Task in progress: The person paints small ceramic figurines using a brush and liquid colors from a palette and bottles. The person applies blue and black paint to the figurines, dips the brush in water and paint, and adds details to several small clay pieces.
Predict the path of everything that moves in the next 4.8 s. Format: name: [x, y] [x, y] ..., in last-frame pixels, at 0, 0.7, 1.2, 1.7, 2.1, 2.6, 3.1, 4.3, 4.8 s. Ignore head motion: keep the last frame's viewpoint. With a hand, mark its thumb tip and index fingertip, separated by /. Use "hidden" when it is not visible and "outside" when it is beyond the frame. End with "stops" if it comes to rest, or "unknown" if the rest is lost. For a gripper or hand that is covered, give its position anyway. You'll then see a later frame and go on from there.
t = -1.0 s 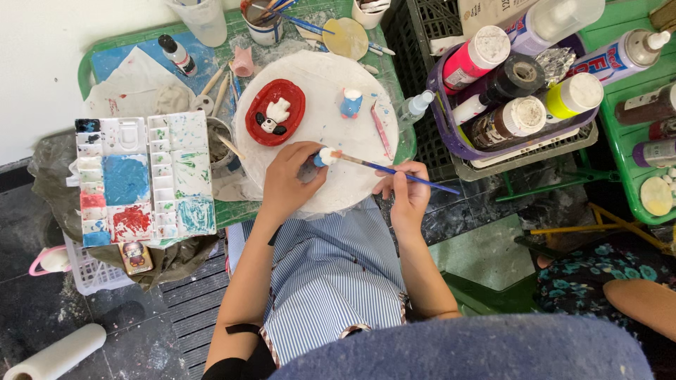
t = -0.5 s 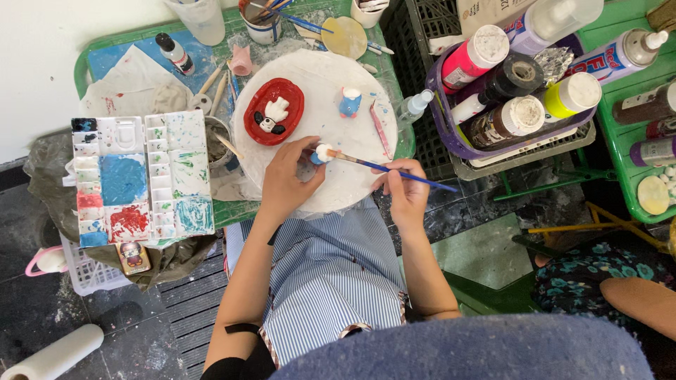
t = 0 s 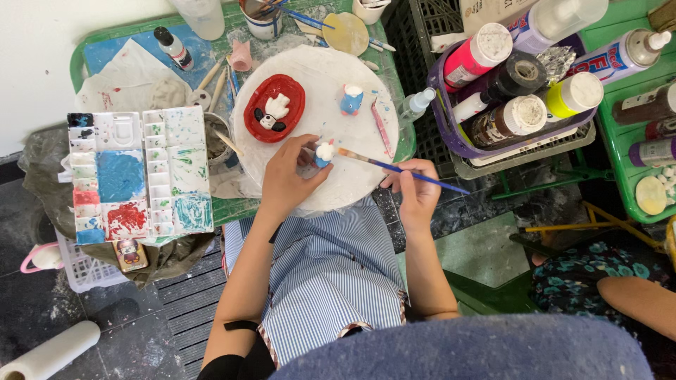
blue-handled paintbrush: [402, 172] [393, 186] [394, 181] [403, 182] [403, 172] [397, 172] [405, 170] [201, 181] [177, 177]
left hand: [329, 168]/[316, 137] [320, 165]/[315, 136] [321, 166]/[314, 137] [325, 167]/[316, 140] [326, 168]/[316, 141] [324, 167]/[316, 140] [325, 168]/[316, 141] [338, 172]/[323, 149] [331, 165]/[316, 139]
right hand: [405, 171]/[403, 167] [386, 185]/[389, 180] [389, 178]/[390, 175] [398, 177]/[398, 174] [402, 171]/[402, 167] [397, 171]/[396, 168] [403, 168]/[403, 165] [197, 187]/[193, 176] [173, 183]/[179, 180]

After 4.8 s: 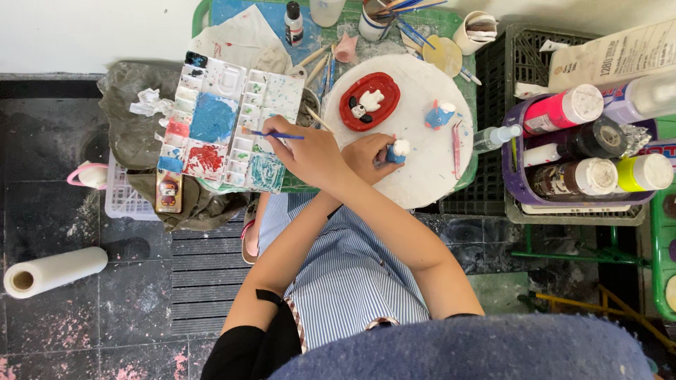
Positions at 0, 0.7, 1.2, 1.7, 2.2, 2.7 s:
blue-handled paintbrush: [274, 134] [467, 197] [460, 189] [460, 193] [467, 191] [454, 192]
right hand: [269, 139]/[274, 138] [460, 192]/[468, 189] [454, 185]/[462, 183] [451, 188]/[458, 186] [456, 185]/[462, 183] [450, 188]/[455, 184]

